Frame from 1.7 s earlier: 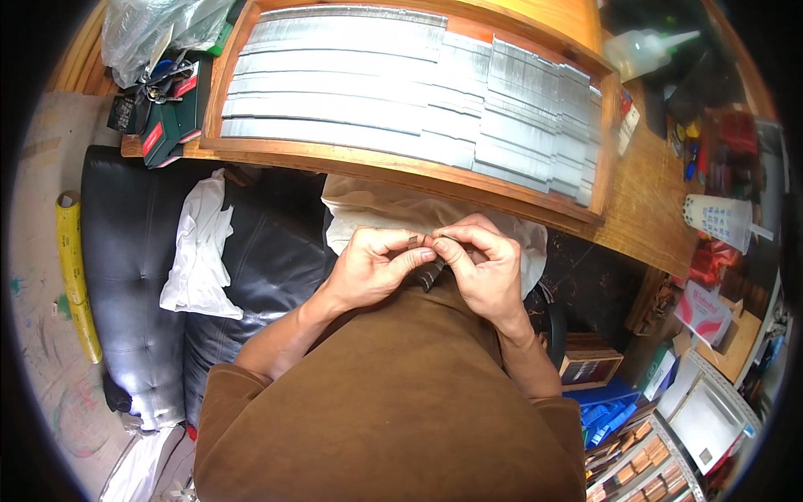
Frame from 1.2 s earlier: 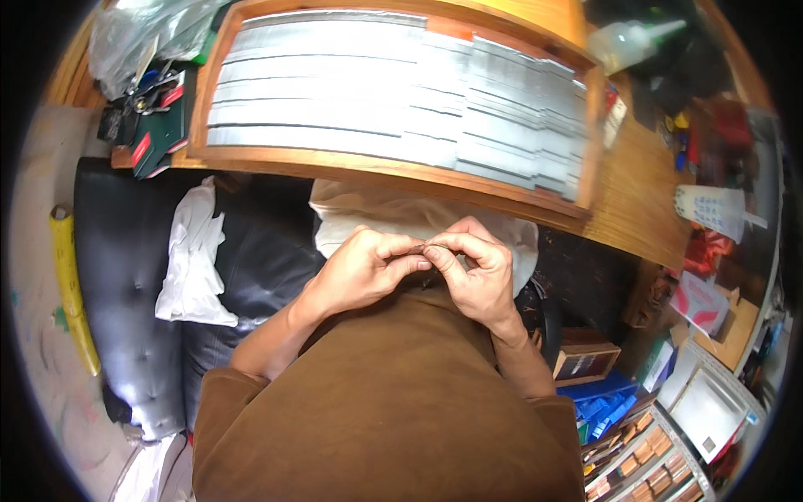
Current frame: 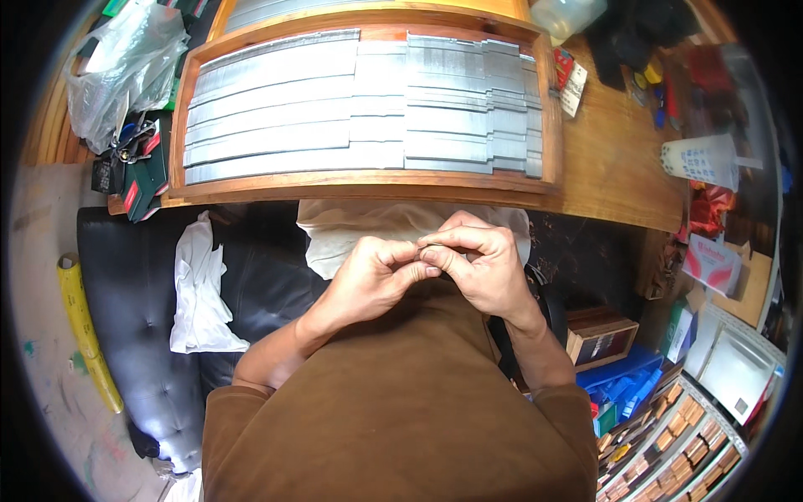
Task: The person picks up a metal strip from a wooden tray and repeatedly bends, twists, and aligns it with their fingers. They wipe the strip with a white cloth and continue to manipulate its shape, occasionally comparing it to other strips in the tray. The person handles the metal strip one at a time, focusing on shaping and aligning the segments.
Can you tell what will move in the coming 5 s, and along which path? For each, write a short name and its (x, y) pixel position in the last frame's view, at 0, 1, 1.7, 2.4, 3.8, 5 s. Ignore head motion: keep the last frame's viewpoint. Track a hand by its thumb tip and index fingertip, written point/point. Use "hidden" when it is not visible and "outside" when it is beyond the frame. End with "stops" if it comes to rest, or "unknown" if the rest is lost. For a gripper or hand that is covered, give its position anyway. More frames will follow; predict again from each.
bundle of thin gray metal strips: (420, 255) (599, 241) (484, 258) (374, 258) (391, 262) (386, 264)
left hand: (436, 270)/(444, 259) (569, 246)/(594, 240) (482, 282)/(452, 286) (383, 264)/(389, 255) (385, 265)/(399, 251) (391, 269)/(401, 252)
right hand: (429, 252)/(424, 245) (587, 243)/(609, 227) (492, 250)/(482, 243) (376, 261)/(371, 250) (399, 250)/(399, 240) (388, 268)/(388, 255)

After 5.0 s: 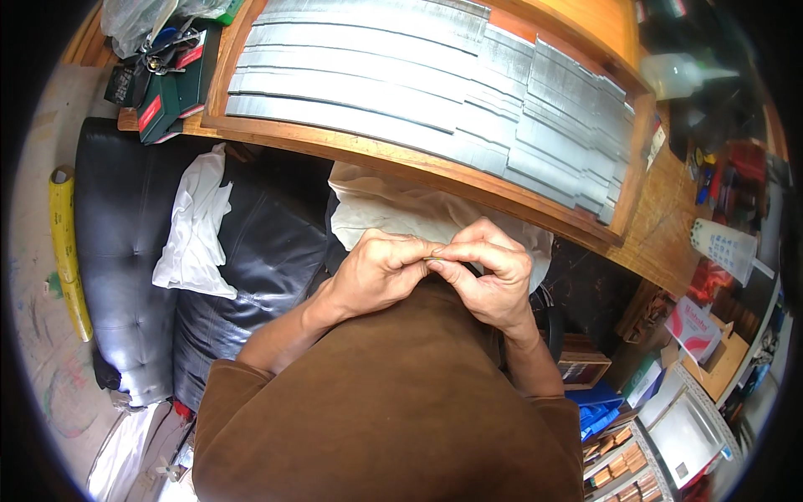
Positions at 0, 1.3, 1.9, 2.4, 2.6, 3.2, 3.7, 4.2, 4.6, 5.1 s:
bundle of thin gray metal strips: (432, 259) (431, 255) (446, 257) (452, 263) (446, 266) (444, 264) stops
left hand: (432, 263)/(448, 249) (433, 262)/(451, 243) (448, 262)/(463, 242) (455, 269)/(467, 250) (453, 275)/(470, 253) (437, 269)/(459, 253) (435, 270)/(447, 257) (439, 269)/(453, 257) (444, 269)/(458, 253) (452, 270)/(463, 252)
right hand: (434, 263)/(440, 252) (440, 258)/(444, 251) (575, 273)/(582, 272) (526, 275)/(533, 271) (461, 268)/(464, 261) (443, 270)/(449, 254) (438, 269)/(441, 252) (438, 268)/(440, 258) (442, 266)/(444, 256) (447, 262)/(449, 252)

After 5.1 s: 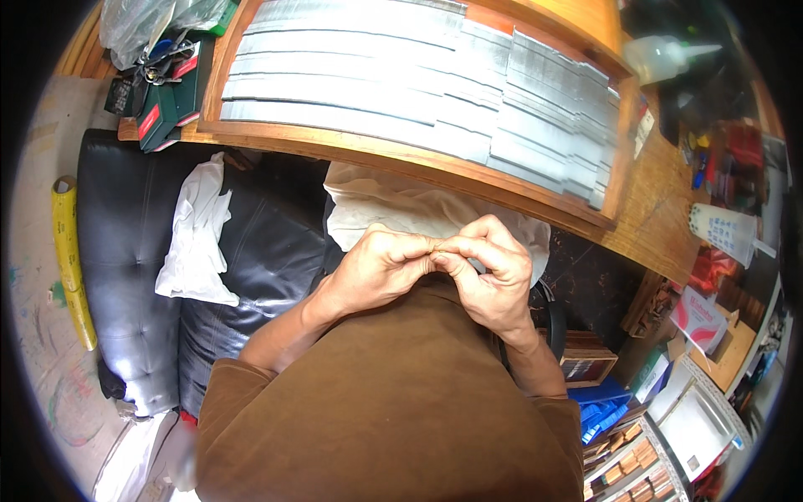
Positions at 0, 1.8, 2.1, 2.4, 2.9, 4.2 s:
bundle of thin gray metal strips: (433, 254) (459, 260) (460, 274) (461, 261) (469, 260) (467, 253)
left hand: (445, 264)/(456, 245) (468, 285)/(480, 267) (473, 257)/(478, 253) (479, 237)/(476, 236) (490, 242)/(487, 244) (487, 237)/(484, 234)
right hand: (439, 255)/(440, 245) (468, 267)/(469, 257) (469, 260)/(488, 235) (457, 325)/(461, 316) (435, 322)/(442, 306) (436, 313)/(438, 301)

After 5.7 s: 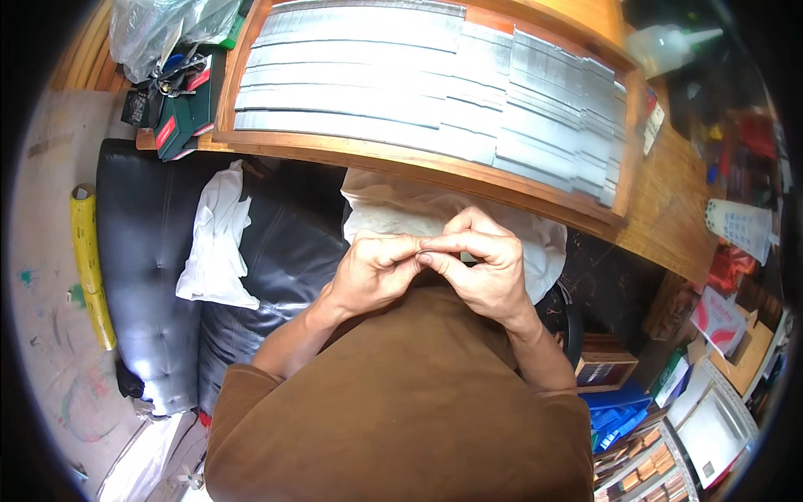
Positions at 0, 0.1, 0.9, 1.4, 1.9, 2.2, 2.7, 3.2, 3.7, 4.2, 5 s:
bundle of thin gray metal strips: (419, 254) (419, 253) (422, 260) (423, 260) (425, 260) (426, 260) (426, 253) (432, 246) (451, 241) (463, 272) (466, 252)
left hand: (428, 256)/(440, 245) (429, 258)/(439, 247) (419, 263)/(439, 248) (428, 266)/(439, 250) (427, 266)/(439, 250) (428, 266)/(440, 251) (432, 264)/(444, 247) (433, 249)/(443, 239) (462, 255)/(469, 248) (481, 267)/(486, 262) (485, 233)/(484, 234)
right hand: (426, 259)/(426, 243) (424, 260)/(425, 245) (427, 267)/(428, 252) (426, 266)/(430, 253) (428, 267)/(436, 257) (430, 267)/(438, 257) (437, 259)/(440, 251) (614, 258)/(617, 258) (615, 262)/(615, 262) (476, 246)/(476, 239) (440, 314)/(442, 306)

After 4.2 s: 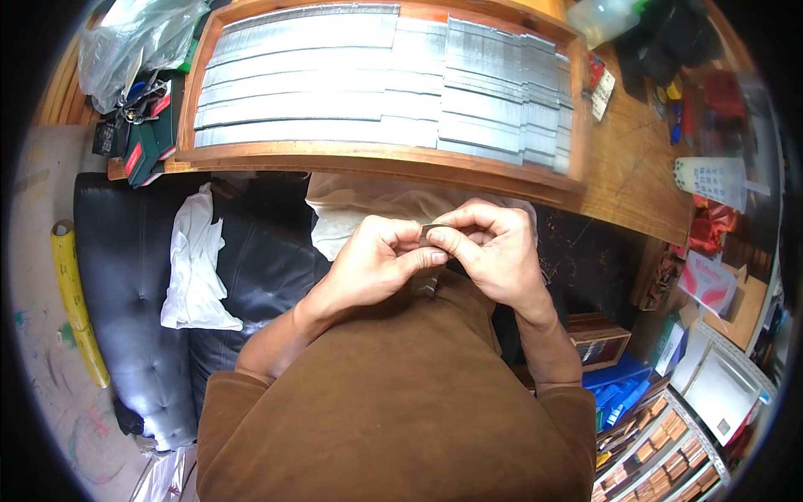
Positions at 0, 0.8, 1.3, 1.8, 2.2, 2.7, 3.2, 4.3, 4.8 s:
bundle of thin gray metal strips: (428, 261) (430, 243) (417, 275) (415, 264) (413, 250) (406, 276) stops
left hand: (445, 254)/(450, 250) (445, 220)/(446, 222) (431, 248)/(439, 248) (430, 235)/(439, 236) (429, 215)/(439, 221) (422, 242)/(433, 246) (426, 249)/(436, 251) stops
right hand: (437, 233)/(437, 227) (413, 307)/(413, 299) (434, 236)/(426, 217) (430, 219)/(420, 214) (431, 200)/(422, 198) (422, 224)/(415, 224) (421, 229)/(416, 220) (424, 228)/(419, 226) (423, 224)/(418, 229)

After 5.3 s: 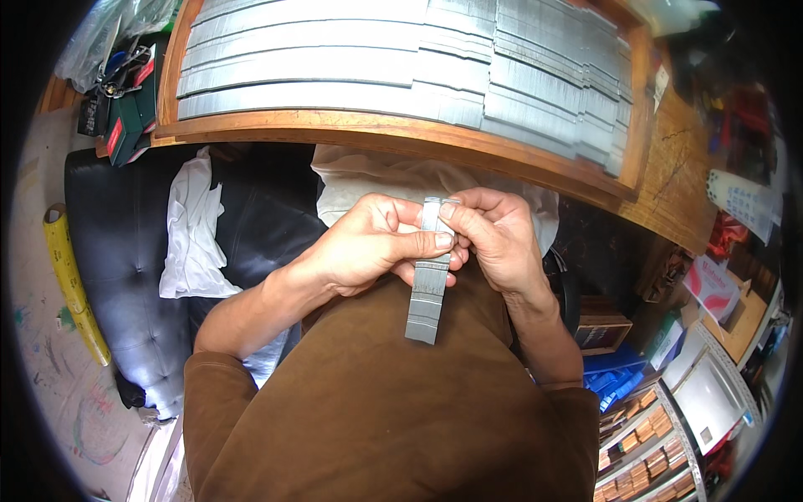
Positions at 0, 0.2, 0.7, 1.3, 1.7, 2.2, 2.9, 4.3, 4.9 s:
bundle of thin gray metal strips: (430, 271) (431, 271) (430, 271) (430, 271) (425, 273) (453, 223) (432, 268) (461, 253) (452, 259)
left hand: (449, 237)/(461, 241) (449, 236)/(461, 239) (450, 239)/(461, 241) (453, 238)/(461, 242) (443, 240)/(446, 239) (469, 196)/(468, 193) (454, 243)/(461, 246) (481, 236)/(480, 233) (474, 235)/(476, 240)
right hand: (448, 207)/(439, 211) (448, 206)/(441, 210) (447, 208)/(443, 211) (449, 210)/(444, 213) (442, 207)/(432, 212) (493, 188)/(479, 196) (450, 221)/(440, 223) (574, 230)/(564, 235) (470, 208)/(464, 215)

